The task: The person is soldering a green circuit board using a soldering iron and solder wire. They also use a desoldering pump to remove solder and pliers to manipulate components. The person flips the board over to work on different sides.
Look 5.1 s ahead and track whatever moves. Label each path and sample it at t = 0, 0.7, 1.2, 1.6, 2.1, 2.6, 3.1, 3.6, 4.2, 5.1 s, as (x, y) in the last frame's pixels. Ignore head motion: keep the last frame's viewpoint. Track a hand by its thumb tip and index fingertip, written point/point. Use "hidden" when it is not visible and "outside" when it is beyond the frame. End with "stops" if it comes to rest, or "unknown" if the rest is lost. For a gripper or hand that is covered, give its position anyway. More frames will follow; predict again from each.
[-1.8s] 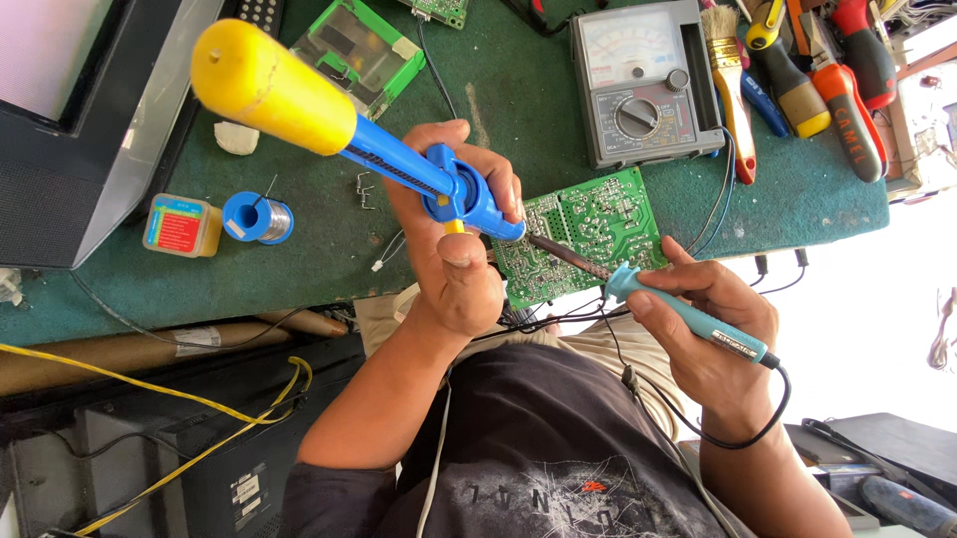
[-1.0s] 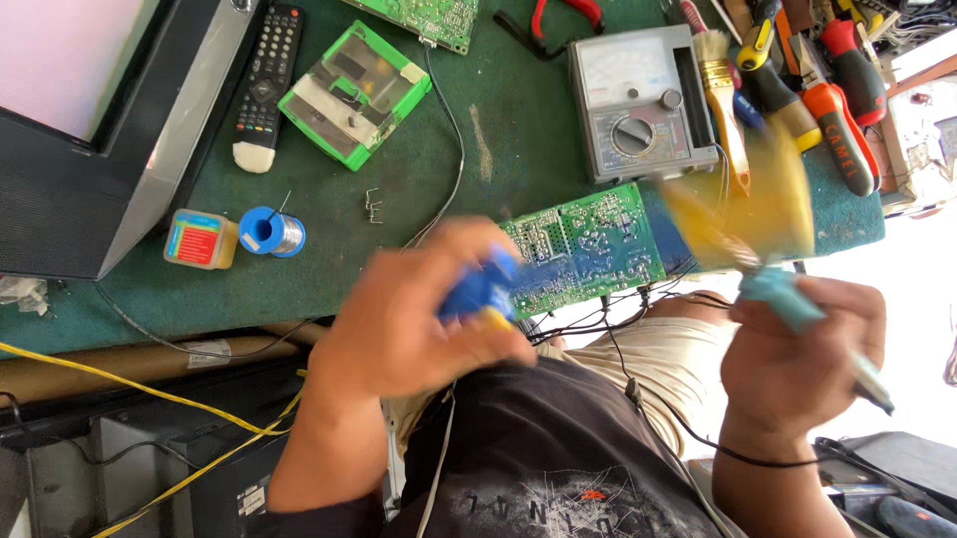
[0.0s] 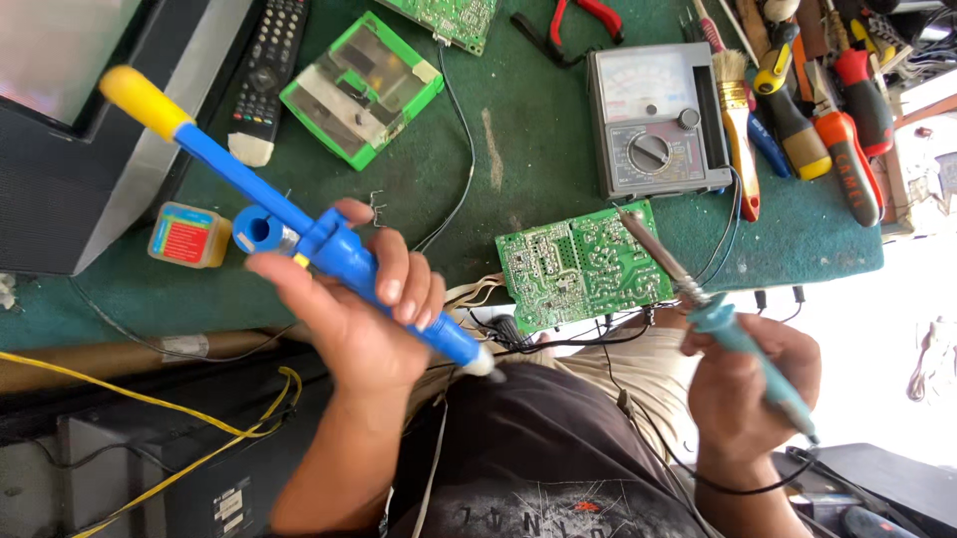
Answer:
blue and yellow desoldering pump: (329, 245) (438, 225) (358, 180) (425, 169) (463, 180) (476, 182) (483, 180) (489, 181) (496, 185) (509, 195)
soldering iron with light blue handle: (715, 318) (674, 357) (732, 312) (659, 325) (650, 320) stops
left hand: (261, 270)/(364, 223) (367, 224)/(462, 201) (323, 225)/(370, 135) (409, 217)/(432, 120) (461, 228)/(467, 124) (481, 229)/(488, 124) (489, 229)/(492, 127) (497, 230)/(499, 127) (503, 234)/(504, 131) (520, 242)/(515, 142)
right hand: (744, 362)/(751, 328) (616, 418)/(682, 404) (724, 338)/(768, 326) (667, 342)/(682, 328) (658, 334)/(671, 322) stops

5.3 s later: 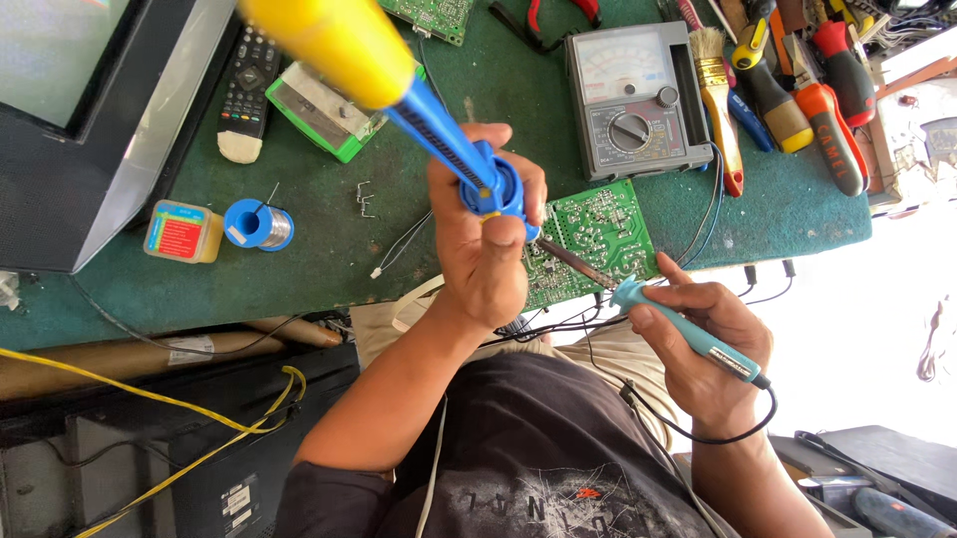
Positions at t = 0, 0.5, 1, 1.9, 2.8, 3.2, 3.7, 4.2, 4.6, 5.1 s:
blue and yellow desoldering pump: (490, 185) (513, 286) (638, 408) (577, 365) (412, 89) (339, 195) (328, 229) (311, 237) (283, 185) (380, 246)
soldering iron with light blue handle: (631, 296) (812, 297) (678, 375) (849, 306) (806, 225) outside outside outside hidden hidden
left hand: (509, 223)/(506, 146) (547, 349)/(540, 268) (648, 494)/(625, 375) (600, 440)/(565, 354) (371, 49)/(446, 79) (353, 201)/(368, 167) (361, 237)/(348, 188) (333, 257)/(327, 193) (258, 208)/(311, 127) (358, 257)/(408, 195)
right hand: (637, 309)/(655, 303) (893, 338)/(858, 316) (754, 437)/(727, 382) (908, 363)/(893, 334) (806, 267)/(822, 252) outside outside outside (560, 346)/(543, 299) (534, 395)/(533, 384)

